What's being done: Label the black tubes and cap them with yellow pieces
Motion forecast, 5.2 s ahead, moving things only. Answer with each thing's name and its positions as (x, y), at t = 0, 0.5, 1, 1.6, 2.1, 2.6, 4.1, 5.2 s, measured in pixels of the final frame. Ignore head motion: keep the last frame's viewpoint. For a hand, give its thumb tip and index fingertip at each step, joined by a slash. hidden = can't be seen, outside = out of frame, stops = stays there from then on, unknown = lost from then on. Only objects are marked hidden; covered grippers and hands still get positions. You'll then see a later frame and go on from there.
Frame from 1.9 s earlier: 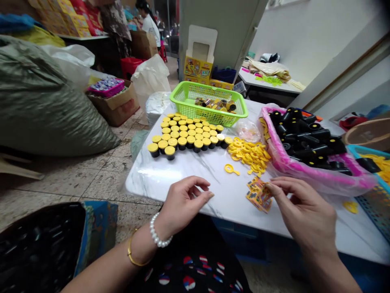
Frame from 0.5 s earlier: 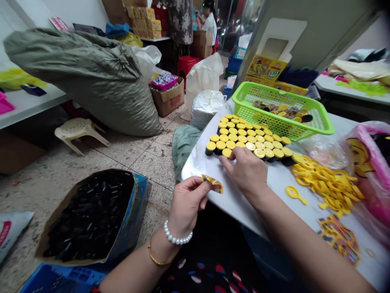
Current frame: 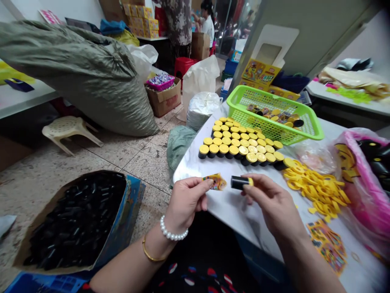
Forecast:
yellow printed label sleeve: (215, 182) (232, 186) (235, 192) (248, 198) (254, 202) (255, 202) hidden hidden
black tube with yellow cap: (241, 183) (250, 190) (250, 196) (255, 200) (256, 204) (256, 203) hidden hidden
left hand: (215, 180)/(212, 191) (232, 182)/(226, 188) (231, 180)/(230, 193) (255, 201)/(250, 190) (266, 212)/(259, 197) (268, 206)/(260, 190) (247, 181)/(240, 172) (260, 194)/(252, 186)
right hand: (247, 185)/(242, 179) (256, 190)/(250, 185) (253, 201)/(251, 188) (258, 213)/(261, 190) (267, 218)/(268, 204) (264, 216)/(266, 202) (327, 115)/(323, 116) (339, 242)/(345, 248)

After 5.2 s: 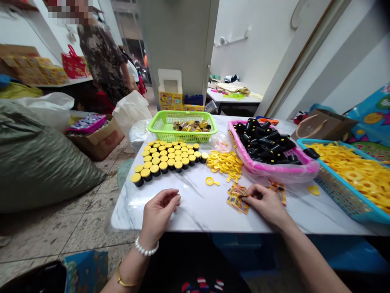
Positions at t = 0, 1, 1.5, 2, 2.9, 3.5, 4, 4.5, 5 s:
yellow printed label sleeve: (239, 195) (208, 196) (161, 215) (123, 224) (129, 211) (135, 203) (139, 202) (140, 196) (143, 197)
black tube with yellow cap: (137, 180) (137, 180) (137, 180) (137, 180) (142, 203) (152, 194) (151, 196) (156, 185) (155, 192)
left hand: (182, 196)/(179, 192) (191, 206)/(193, 212) (159, 215)/(162, 216) (121, 218)/(126, 221) (126, 209)/(125, 213) (133, 201)/(132, 204) (139, 198)/(139, 201) (137, 195)/(134, 197) (141, 196)/(140, 198)
right hand: (243, 196)/(247, 198) (211, 194)/(212, 201) (163, 216)/(165, 220) (132, 194)/(129, 184) (136, 207)/(146, 197) (147, 197)/(148, 188) (146, 200)/(150, 190) (154, 187)/(157, 178) (149, 195)/(155, 186)

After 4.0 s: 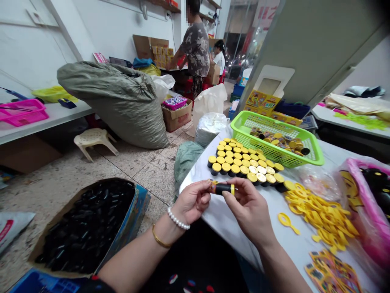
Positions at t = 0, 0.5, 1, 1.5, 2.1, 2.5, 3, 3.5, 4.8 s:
yellow printed label sleeve: (213, 187) (213, 182) (217, 185) (214, 186) (209, 193) (236, 206) (260, 209) (257, 206) (257, 203)
black tube with yellow cap: (224, 189) (234, 183) (229, 188) (226, 189) (220, 195) (240, 209) (262, 212) (259, 209) (258, 206)
left hand: (214, 184)/(212, 186) (212, 180)/(208, 179) (217, 183)/(214, 184) (217, 183)/(214, 185) (220, 201)/(217, 191) (251, 222)/(249, 207) (271, 225)/(277, 214) (270, 215)/(264, 210) (265, 213)/(266, 203)
right hand: (224, 192)/(227, 183) (238, 185)/(239, 177) (227, 189)/(231, 182) (226, 192)/(228, 183) (229, 202)/(224, 189) (248, 220)/(249, 207) (269, 214)/(268, 215) (263, 219)/(264, 209) (264, 212)/(261, 213)

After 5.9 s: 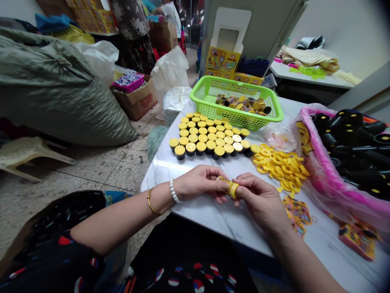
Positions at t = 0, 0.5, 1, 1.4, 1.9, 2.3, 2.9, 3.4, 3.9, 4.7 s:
yellow printed label sleeve: (227, 186) (219, 185) (204, 192) (209, 177) (217, 189) hidden hidden hidden hidden hidden
black tube with yellow cap: (229, 188) (222, 186) (207, 194) (211, 178) (220, 190) hidden hidden hidden hidden hidden
yellow printed label sleeve: hidden hidden hidden hidden hidden hidden (296, 216) (303, 214) (214, 202) (186, 193)
left hand: (235, 187)/(231, 185) (234, 187)/(227, 186) (208, 185)/(210, 197) (211, 176)/(212, 185) (221, 186)/(224, 185) (225, 182)/(227, 180) (238, 198)/(234, 191) (241, 201)/(234, 196) (206, 201)/(206, 206) (179, 199)/(178, 198)
right hand: (235, 189)/(235, 185) (224, 195)/(227, 186) (213, 197)/(209, 187) (213, 191)/(210, 174) (223, 191)/(217, 176) (270, 117)/(271, 106) (291, 219)/(291, 213) (307, 212)/(311, 209) (221, 200)/(231, 188) (191, 199)/(210, 177)

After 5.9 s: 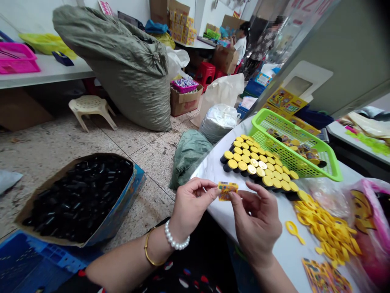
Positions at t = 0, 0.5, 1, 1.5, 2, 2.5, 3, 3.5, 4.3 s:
yellow printed label sleeve: (227, 191) (219, 189) (220, 189) (233, 188) (240, 192) (301, 188) (291, 188) (293, 188) (302, 192)
black tube with yellow cap: (231, 166) (231, 166) (233, 168) (248, 190) (255, 197) (315, 197) (296, 199) (299, 199) (313, 203)
left hand: (221, 189)/(218, 189) (223, 191)/(219, 194) (216, 185)/(216, 189) (231, 185)/(231, 188) (239, 186)/(236, 189) (304, 185)/(298, 187) (300, 188)/(287, 188) (299, 186)/(289, 191) (307, 189)/(295, 178)
right hand: (231, 196)/(247, 185) (227, 196)/(236, 183) (234, 171)/(230, 166) (260, 195)/(256, 187) (261, 197)/(265, 196) (323, 199)/(331, 200) (303, 204)/(313, 197) (304, 203)/(316, 200) (318, 205)/(326, 198)

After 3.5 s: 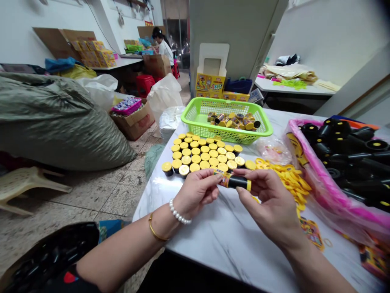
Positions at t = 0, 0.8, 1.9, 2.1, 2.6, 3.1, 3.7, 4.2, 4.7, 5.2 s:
yellow printed label sleeve: (224, 179) (228, 182) (218, 183) (222, 184) (225, 189) (258, 113) hidden hidden hidden hidden
black tube with yellow cap: (239, 183) (249, 184) (225, 185) (225, 185) (229, 190) (258, 113) hidden hidden hidden hidden
yellow printed label sleeve: hidden hidden hidden hidden hidden hidden (295, 230) (292, 233) (244, 245) (215, 248)
left hand: (226, 175)/(224, 182) (227, 179)/(220, 168) (233, 186)/(231, 177) (236, 194)/(233, 182) (233, 181)/(228, 189) (233, 185)/(226, 191) (240, 214)/(233, 215) (258, 241)/(247, 234) (236, 253)/(232, 257) (208, 248)/(204, 251)
right hand: (238, 189)/(246, 180) (246, 188)/(249, 176) (233, 193)/(234, 185) (230, 194)/(234, 186) (229, 198)/(230, 181) (250, 110)/(253, 107) (288, 234)/(294, 231) (300, 226)/(299, 224) (252, 237)/(247, 250) (221, 238)/(218, 249)

